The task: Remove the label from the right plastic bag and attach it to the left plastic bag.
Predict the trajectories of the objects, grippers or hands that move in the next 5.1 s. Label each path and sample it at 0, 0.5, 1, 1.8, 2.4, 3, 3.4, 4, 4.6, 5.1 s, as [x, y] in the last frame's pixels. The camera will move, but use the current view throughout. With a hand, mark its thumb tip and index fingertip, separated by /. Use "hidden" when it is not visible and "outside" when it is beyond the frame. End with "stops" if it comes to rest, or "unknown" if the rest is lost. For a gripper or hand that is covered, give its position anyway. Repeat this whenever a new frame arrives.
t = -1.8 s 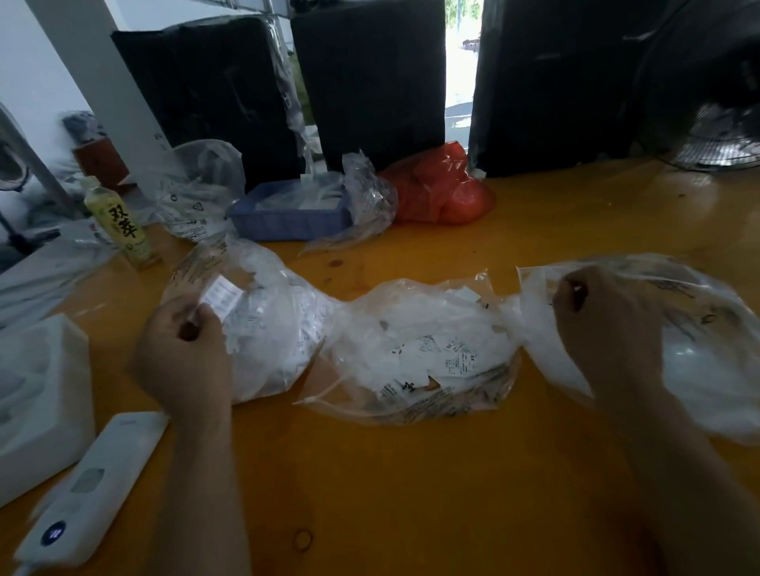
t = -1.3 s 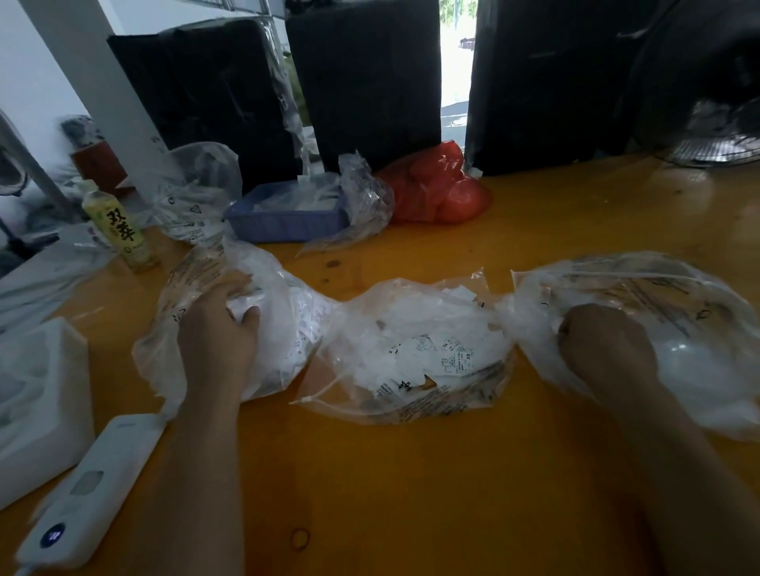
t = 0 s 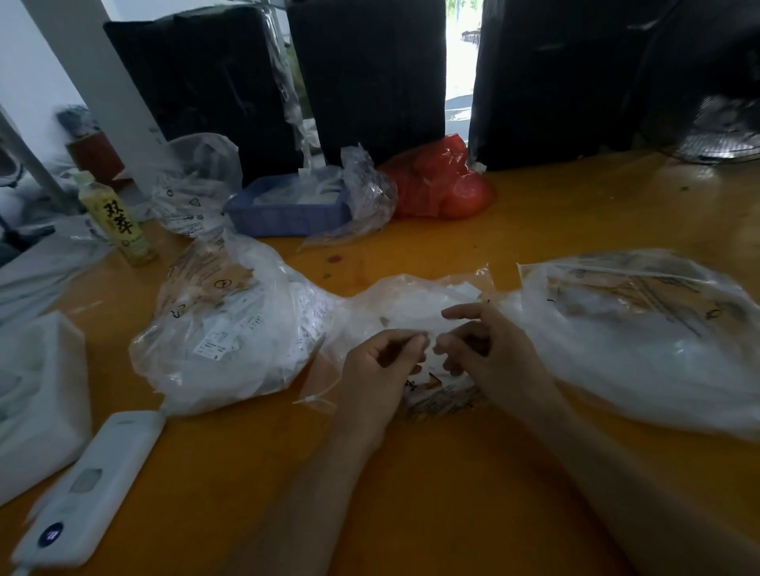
small white printed label: hidden hidden hidden [459, 319] [444, 336] [439, 343] [440, 344] [436, 352] [434, 347] [232, 284]
small clear plastic pouch: hidden hidden hidden [459, 331] [449, 351] [448, 358] [449, 360] [446, 364] [444, 360] [573, 292]
left hand: [420, 335]/[427, 331] [407, 334]/[402, 335] [401, 330]/[404, 331] [412, 335]/[419, 333] [436, 353]/[434, 346] [436, 359]/[431, 350] [437, 365]/[438, 353] [435, 357]/[427, 340] [432, 341]/[426, 325] [215, 301]/[213, 286]
right hand: [441, 336]/[444, 314] [447, 328]/[445, 341] [453, 359]/[458, 348] [472, 311]/[469, 312] [456, 329]/[455, 323] [454, 331]/[450, 324] [453, 333]/[447, 326] [454, 340]/[446, 317] [452, 340]/[447, 335] [582, 286]/[572, 287]

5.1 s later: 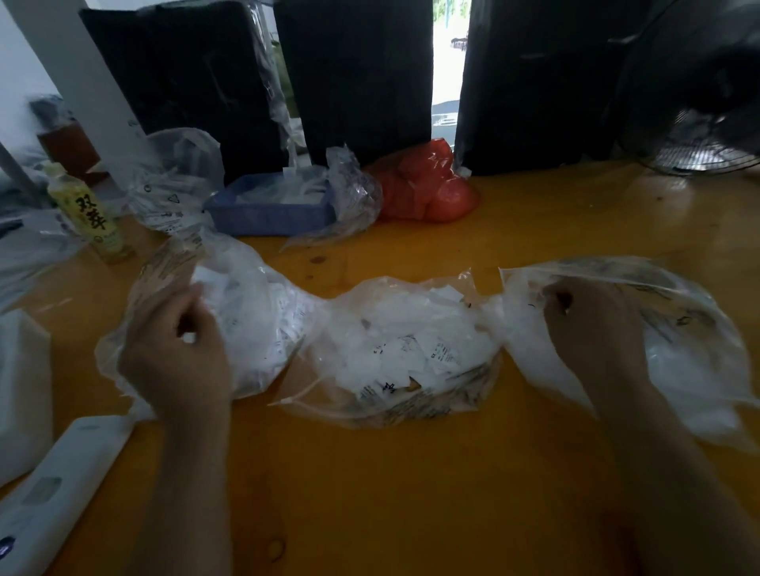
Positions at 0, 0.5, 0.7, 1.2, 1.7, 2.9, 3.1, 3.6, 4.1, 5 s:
small white printed label: hidden hidden hidden hidden hidden hidden hidden [455, 313] [437, 319] [414, 350]
small clear plastic pouch: hidden hidden hidden hidden hidden hidden hidden [454, 325] [440, 335] [413, 366]
left hand: [189, 302]/[187, 286] [209, 321]/[214, 297] [177, 318]/[186, 287] [401, 333]/[392, 312] [394, 337]/[392, 333] [373, 335]/[379, 333] [376, 335]/[381, 331] [386, 341]/[394, 331] [396, 343]/[402, 331] [401, 348]/[407, 337]
right hand: [560, 291]/[551, 293] [577, 313]/[569, 340] [577, 286]/[568, 284] [431, 335]/[429, 304] [413, 356]/[411, 356] [433, 353]/[438, 350] [436, 334]/[434, 334] [445, 323]/[467, 280] [445, 313]/[436, 333] [422, 340]/[419, 357]

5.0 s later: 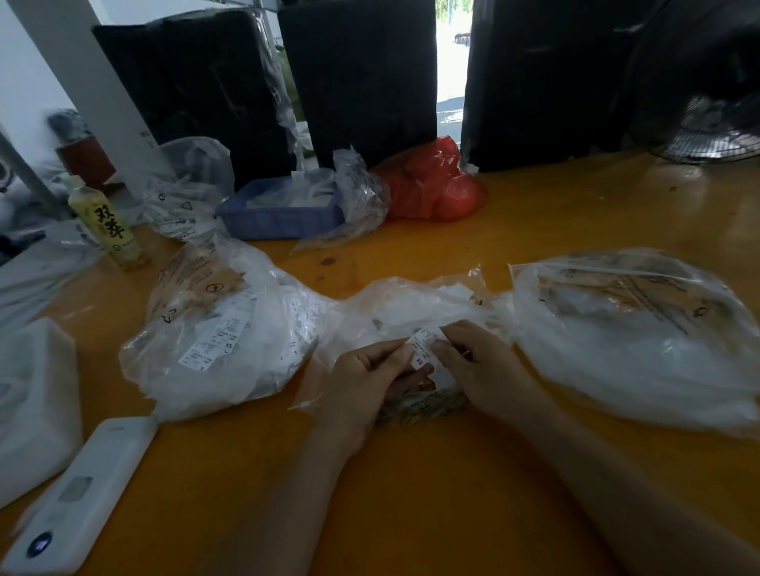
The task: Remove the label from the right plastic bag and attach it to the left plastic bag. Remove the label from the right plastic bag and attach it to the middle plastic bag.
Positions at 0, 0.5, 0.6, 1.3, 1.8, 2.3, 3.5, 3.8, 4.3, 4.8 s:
small white printed label: [425, 348] [412, 356] [412, 357] [192, 307] [229, 306] hidden hidden hidden hidden hidden
small clear plastic pouch: [425, 363] [418, 372] [418, 372] [551, 297] hidden hidden hidden hidden hidden hidden
left hand: [413, 346]/[418, 335] [409, 343]/[415, 334] [411, 343]/[416, 332] [195, 314]/[183, 302] [242, 313]/[246, 303] [359, 320]/[369, 304] [412, 341]/[414, 328] [408, 337]/[417, 328] [383, 327]/[386, 328] [400, 334]/[401, 330]
right hand: [433, 338]/[430, 354] [424, 346]/[420, 338] [425, 348]/[420, 337] [537, 278]/[535, 268] [575, 308]/[564, 288] [595, 306]/[588, 316] [423, 352]/[423, 321] [425, 344]/[429, 311] [438, 352]/[447, 327] [444, 343]/[445, 338]

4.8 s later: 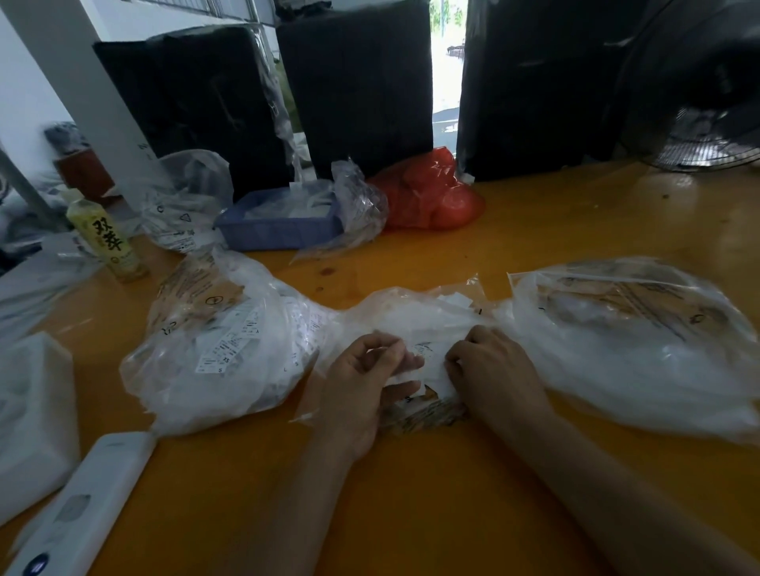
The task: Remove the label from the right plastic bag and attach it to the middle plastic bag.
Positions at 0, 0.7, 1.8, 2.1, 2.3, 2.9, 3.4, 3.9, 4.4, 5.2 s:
small white printed label: hidden hidden [455, 332] [451, 338] [450, 340] [438, 354] [430, 359] [417, 364] [422, 352] hidden
small clear plastic pouch: hidden hidden [456, 342] [453, 348] [452, 350] [442, 364] [433, 369] [424, 377] [429, 365] hidden
left hand: [402, 344]/[403, 340] [398, 345]/[396, 339] [406, 351]/[405, 340] [413, 350]/[410, 342] [415, 350]/[411, 341] [412, 351]/[411, 342] [413, 353]/[414, 344] [411, 349]/[409, 339] [409, 350]/[407, 333] [242, 333]/[251, 322]
right hand: [445, 353]/[446, 347] [437, 360]/[443, 361] [457, 325]/[446, 309] [451, 331]/[446, 318] [454, 332]/[445, 319] [445, 345]/[433, 333] [434, 353]/[432, 323] [431, 349]/[429, 344] [438, 343]/[437, 335] [581, 333]/[570, 338]

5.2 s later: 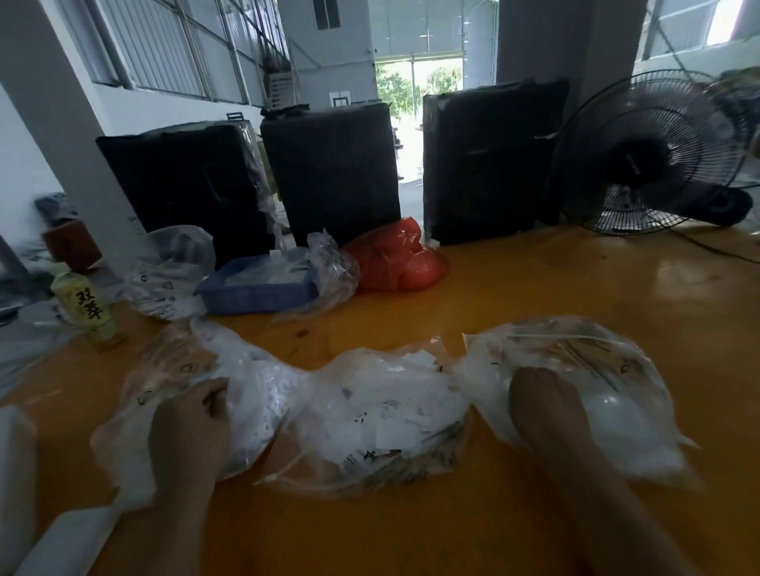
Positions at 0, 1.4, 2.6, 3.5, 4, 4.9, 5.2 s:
small white printed label: hidden hidden hidden [409, 400] [399, 410] [388, 417] [385, 421]
small clear plastic pouch: hidden hidden hidden [411, 413] [401, 424] [391, 433] [387, 438]
left hand: [214, 400]/[223, 388] [369, 435]/[365, 429] [350, 410]/[352, 401] [347, 420]/[355, 412] [354, 418]/[361, 413] [366, 420]/[369, 413] [362, 418]/[366, 412]
right hand: [528, 386]/[520, 391] [392, 408]/[389, 378] [382, 447]/[384, 417] [407, 402]/[420, 373] [409, 399]/[411, 393] [397, 409]/[399, 403] [400, 407]/[392, 402]

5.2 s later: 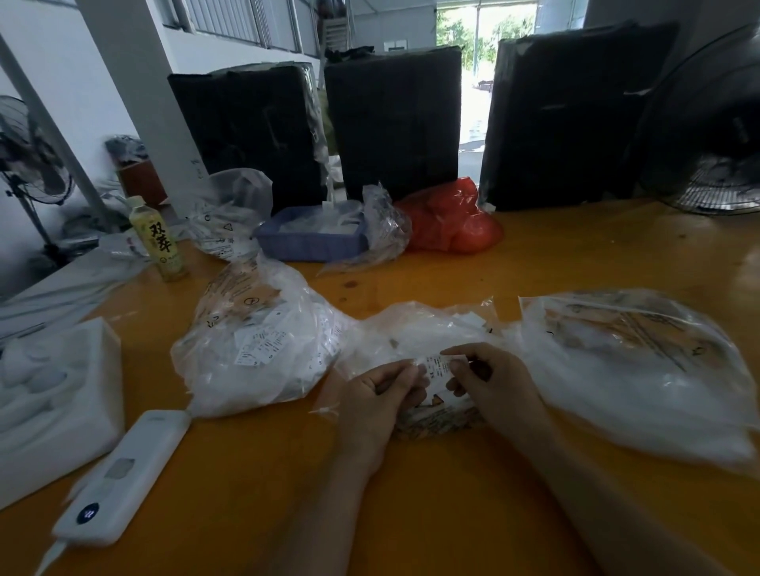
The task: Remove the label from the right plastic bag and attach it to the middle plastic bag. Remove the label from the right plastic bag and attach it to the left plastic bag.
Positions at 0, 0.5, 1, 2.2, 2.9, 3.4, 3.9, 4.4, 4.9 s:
small white printed label: [436, 369] [435, 370] [437, 369] [434, 372] [423, 371] [255, 301] hidden hidden hidden
small clear plastic pouch: [437, 386] [434, 387] [439, 386] [435, 390] [429, 390] [575, 327] hidden hidden hidden
left hand: [414, 364]/[418, 359] [411, 363]/[412, 357] [411, 367]/[415, 360] [423, 373]/[419, 365] [424, 366]/[415, 356] [255, 304]/[238, 288] [276, 319]/[282, 312] [435, 341]/[435, 335] [424, 362]/[428, 364]
right hand: [452, 359]/[444, 353] [446, 367]/[445, 352] [449, 359]/[457, 348] [446, 364]/[450, 360] [437, 369]/[436, 362] [567, 312]/[567, 312] [599, 358]/[590, 373] [471, 343]/[481, 328] [439, 370]/[446, 338]

